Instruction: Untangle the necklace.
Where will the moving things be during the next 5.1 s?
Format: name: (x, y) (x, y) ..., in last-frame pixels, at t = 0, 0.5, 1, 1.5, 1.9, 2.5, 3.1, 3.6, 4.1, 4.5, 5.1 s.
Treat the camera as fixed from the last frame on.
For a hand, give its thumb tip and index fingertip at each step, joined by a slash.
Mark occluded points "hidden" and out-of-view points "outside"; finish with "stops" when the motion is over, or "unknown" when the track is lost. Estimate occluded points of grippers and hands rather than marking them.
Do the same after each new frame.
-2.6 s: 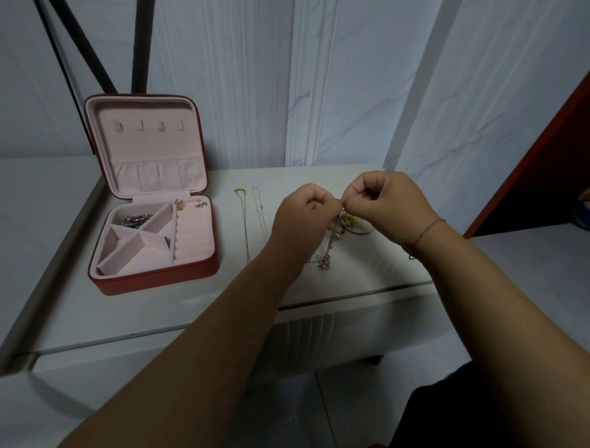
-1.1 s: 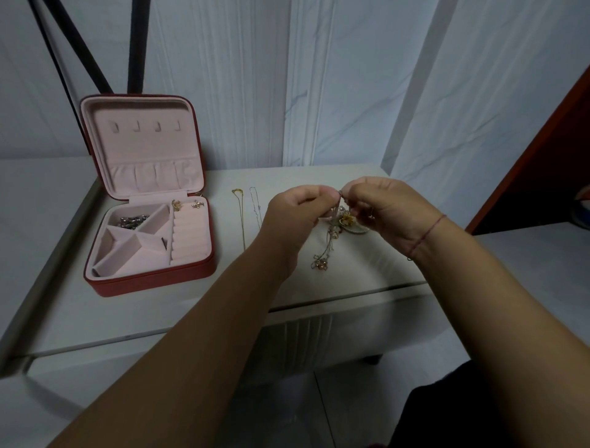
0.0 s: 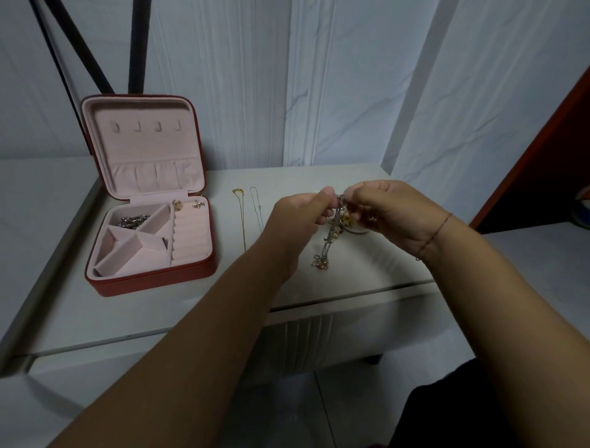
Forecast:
left hand: (330, 187)/(341, 205) (348, 210)/(345, 221) (339, 205)/(348, 216) (346, 208)/(345, 220) (349, 209)/(356, 212) (339, 205)/(342, 211) (334, 198)/(342, 207) (337, 208)/(341, 217) (332, 214)/(338, 214) (333, 216)/(338, 215) (340, 212)/(338, 214)
right hand: (341, 195)/(341, 204) (341, 206)/(335, 213) (344, 205)/(346, 215) (342, 210)/(341, 222) (349, 207)/(345, 216) (340, 208)/(343, 214) (337, 206)/(340, 210) (352, 201)/(350, 207) (353, 192)/(352, 194) (351, 196)/(353, 196) (341, 220)/(348, 202)

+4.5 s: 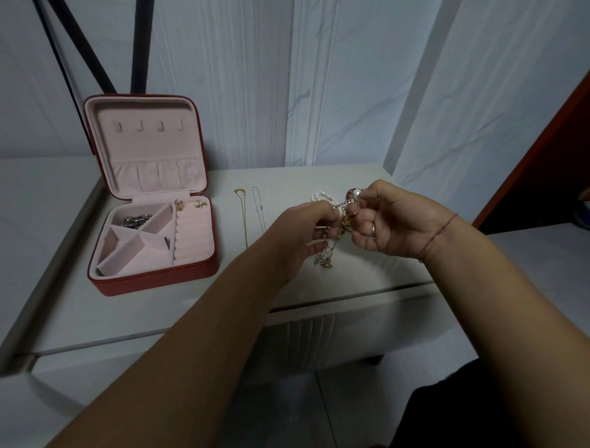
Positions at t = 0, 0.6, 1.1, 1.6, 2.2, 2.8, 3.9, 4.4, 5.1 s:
left hand: (335, 216)/(341, 215) (342, 213)/(341, 215) (330, 236)/(339, 225) (314, 221)/(319, 221) (327, 202)/(325, 198) (325, 234)/(324, 238) (323, 205)/(335, 210) (341, 218)/(341, 214) (325, 195)/(331, 204)
right hand: (353, 196)/(356, 197) (344, 221)/(350, 203) (342, 210)/(348, 205) (346, 219)/(342, 215) (354, 223)/(347, 219) (344, 202)/(349, 200) (344, 203)/(346, 205) (343, 199)/(346, 209) (357, 198)/(372, 204)

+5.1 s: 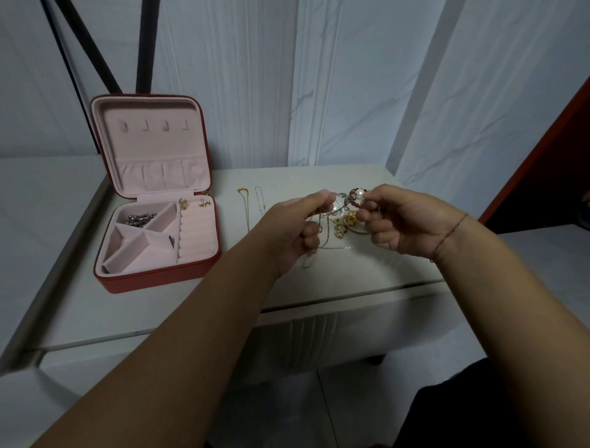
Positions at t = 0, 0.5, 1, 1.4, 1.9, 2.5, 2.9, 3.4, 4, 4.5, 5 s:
silver chain necklace with pendant: (330, 226) (340, 226) (340, 226) (348, 222) (341, 224) (352, 219) (355, 219) (345, 220) (341, 217) (341, 228) (344, 222)
left hand: (328, 195)/(334, 203) (329, 201)/(334, 208) (331, 200)/(335, 211) (340, 223)/(339, 214) (333, 210)/(337, 217) (348, 213)/(351, 220) (349, 217)/(352, 221) (337, 207)/(338, 217) (324, 190)/(326, 199) (323, 203)/(328, 204) (301, 196)/(308, 192)
right hand: (360, 198)/(375, 203) (362, 189)/(373, 198) (366, 178)/(376, 190) (373, 171)/(377, 182) (368, 176)/(366, 184) (367, 176)/(360, 185) (373, 174)/(364, 184) (374, 172)/(370, 177) (351, 199)/(365, 187) (352, 199)/(347, 193) (348, 206)/(350, 205)

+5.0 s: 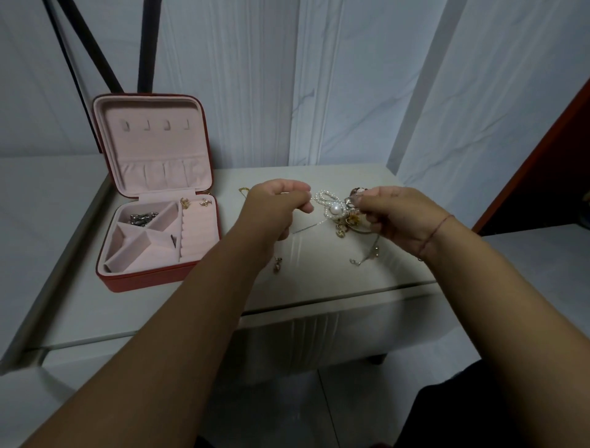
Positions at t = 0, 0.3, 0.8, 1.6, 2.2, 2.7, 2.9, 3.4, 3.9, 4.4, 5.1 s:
silver chain necklace with pendant: (346, 222) (353, 220) (345, 205) (358, 233) (348, 219) (341, 227) (336, 232) (339, 238) (334, 250) (330, 253) (341, 244)
left hand: (303, 195)/(309, 191) (288, 196)/(298, 191) (296, 208)/(308, 201) (340, 205)/(346, 206) (280, 159)/(285, 167) (293, 173)/(297, 174) (296, 182)/(302, 184) (300, 181)/(305, 185) (305, 205)/(313, 209) (307, 221)/(314, 216) (330, 250)/(336, 240)
right hand: (350, 205)/(352, 204) (364, 201)/(359, 205) (390, 150)/(392, 172) (357, 172)/(351, 188) (352, 202)/(375, 211) (357, 204)/(355, 214) (375, 179)/(377, 191) (370, 191)/(371, 202) (362, 224)/(363, 229) (337, 256)/(350, 255) (343, 229)/(344, 231)

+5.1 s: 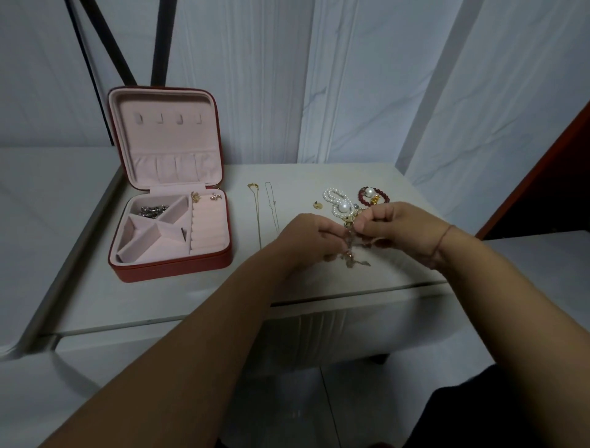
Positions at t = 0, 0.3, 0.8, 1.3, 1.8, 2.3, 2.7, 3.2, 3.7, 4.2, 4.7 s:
silver chain necklace with pendant: (349, 242) (353, 242) (352, 229) (346, 230) (333, 234) (332, 234) (338, 238) (348, 232) (345, 230) (338, 227) (347, 228)
left hand: (338, 248)/(345, 238) (351, 242)/(351, 234) (337, 206)/(342, 216) (339, 197)/(346, 207) (332, 207)/(339, 216) (329, 207)/(334, 218) (341, 214)/(340, 228) (341, 208)/(343, 211) (346, 203)/(351, 208) (331, 182)/(333, 207) (315, 175)/(314, 194)
right hand: (352, 227)/(352, 229) (357, 211)/(358, 221) (375, 193)/(380, 202) (361, 207)/(367, 204) (320, 240)/(337, 220) (330, 217)/(334, 223) (333, 217)/(334, 215) (350, 194)/(348, 200) (348, 192)/(348, 199) (364, 167)/(357, 188) (391, 155)/(404, 179)

